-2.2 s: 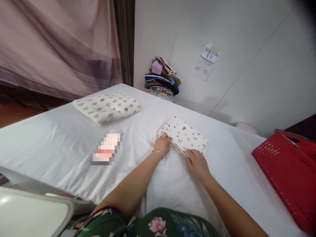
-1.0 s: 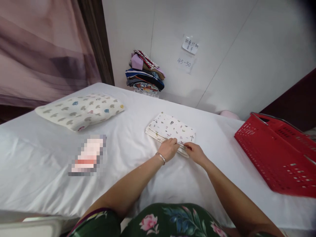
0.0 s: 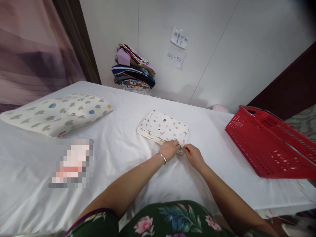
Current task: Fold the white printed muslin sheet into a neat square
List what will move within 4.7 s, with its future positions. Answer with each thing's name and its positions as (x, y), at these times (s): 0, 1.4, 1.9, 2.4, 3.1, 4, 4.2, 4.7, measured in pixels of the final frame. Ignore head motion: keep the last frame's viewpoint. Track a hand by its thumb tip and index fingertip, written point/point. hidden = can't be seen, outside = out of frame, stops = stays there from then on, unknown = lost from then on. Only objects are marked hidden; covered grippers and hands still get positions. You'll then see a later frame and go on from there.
left hand: (178, 148)/(177, 149) (180, 153)/(180, 154) (180, 152)/(180, 152) (178, 153)/(181, 152) (182, 151)/(181, 151) (177, 150)/(177, 151) (170, 146)/(172, 143) (168, 144)/(169, 142)
right hand: (185, 149)/(183, 151) (187, 127)/(186, 130) (187, 125)/(187, 128) (188, 142)/(186, 142) (188, 151)/(185, 151) (184, 152)/(184, 153) (184, 152)/(183, 152) (182, 151)/(180, 148)

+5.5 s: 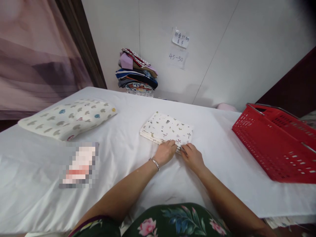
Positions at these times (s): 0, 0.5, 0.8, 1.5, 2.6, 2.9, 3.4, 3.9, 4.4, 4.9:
left hand: (175, 149)/(174, 151) (171, 146)/(173, 147) (172, 149)/(173, 148) (172, 147)/(173, 148) (151, 137)/(152, 137) (146, 138)/(150, 135) (143, 129)/(142, 131) (141, 129)/(140, 132) stops
right hand: (183, 151)/(181, 148) (183, 151)/(181, 151) (181, 154)/(180, 153) (183, 152)/(181, 151) (179, 151)/(176, 149) (178, 151)/(175, 149) (177, 152)/(174, 149) (179, 151)/(176, 151) (163, 151)/(161, 139) (155, 129)/(156, 123)

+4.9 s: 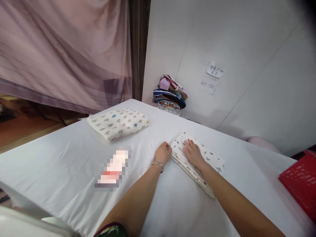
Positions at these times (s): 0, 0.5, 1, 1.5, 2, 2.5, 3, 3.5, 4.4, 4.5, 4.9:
left hand: (169, 148)/(169, 148) (170, 148)/(170, 147) (173, 147)/(170, 148) (172, 147)/(170, 144) (177, 153)/(173, 145) (178, 152)/(173, 145) (176, 154)/(173, 145) stops
right hand: (184, 150)/(185, 143) (190, 152)/(189, 147) (221, 159)/(225, 158) (219, 156)/(223, 155) (218, 149)/(227, 149) (218, 158)/(223, 157) (216, 161)/(221, 152) (205, 159)/(207, 153) (178, 141)/(180, 135) (178, 141)/(180, 135) (204, 167)/(201, 160)

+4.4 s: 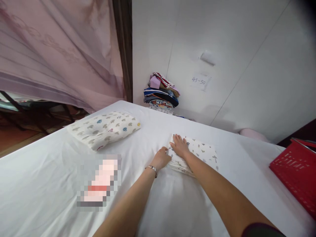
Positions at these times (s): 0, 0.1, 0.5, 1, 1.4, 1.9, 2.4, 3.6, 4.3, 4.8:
white printed muslin sheet: (193, 155) (193, 155) (192, 155) (194, 157) (195, 157) (195, 157) (195, 156) (196, 157) (196, 156) (234, 180)
left hand: (170, 157)/(168, 150) (170, 157)/(168, 151) (171, 157)/(169, 151) (171, 156)/(167, 151) (171, 155)/(166, 152) (172, 152)/(166, 151) (173, 156)/(167, 149) (164, 162)/(173, 157) (166, 164)/(172, 159) (188, 161)/(188, 150)
right hand: (171, 142)/(174, 135) (171, 142)/(173, 136) (199, 166)/(196, 159) (237, 200)/(236, 188) (222, 188)/(220, 175) (229, 180)/(227, 172) (221, 173)/(222, 166) (223, 183)/(217, 170) (223, 179)/(218, 170) (282, 157)/(269, 154)

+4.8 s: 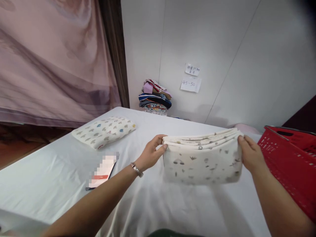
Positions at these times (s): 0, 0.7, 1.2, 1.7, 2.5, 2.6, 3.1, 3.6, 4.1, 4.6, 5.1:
white printed muslin sheet: (202, 158) (183, 172) (182, 174) (181, 175) (179, 175) (179, 175) (178, 176) (177, 172) (177, 174) (176, 171) (180, 172)
left hand: (166, 146)/(168, 139) (153, 155)/(154, 157) (159, 156)/(155, 154) (157, 154)/(153, 153) (161, 152)/(160, 153) (161, 151)/(160, 153) (163, 153)/(165, 148) (172, 162)/(169, 151) (172, 162)/(169, 152) (173, 163)/(169, 152) (159, 160)/(158, 152)
right hand: (238, 138)/(233, 137) (191, 141)/(191, 146) (189, 143)/(190, 142) (186, 144)/(184, 141) (180, 145)/(179, 146) (179, 145)/(179, 147) (179, 146)/(177, 145) (169, 156)/(167, 148) (181, 145)/(183, 140) (182, 154)/(183, 146) (205, 166)/(206, 159)

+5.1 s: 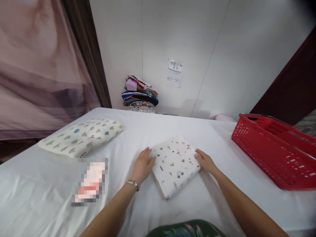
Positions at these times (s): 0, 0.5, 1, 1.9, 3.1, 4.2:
white printed muslin sheet: (175, 165) (175, 165) (183, 157) (182, 157) stops
left hand: (154, 157)/(151, 150) (149, 158)/(143, 153) (150, 162)/(148, 158) (155, 154)/(156, 154) (155, 153)/(158, 149) (156, 153)/(158, 152)
right hand: (196, 155)/(197, 150) (194, 153)/(195, 154) (200, 143)/(201, 140) (164, 159)/(163, 152) (162, 152)/(158, 151) (162, 152)/(157, 152)

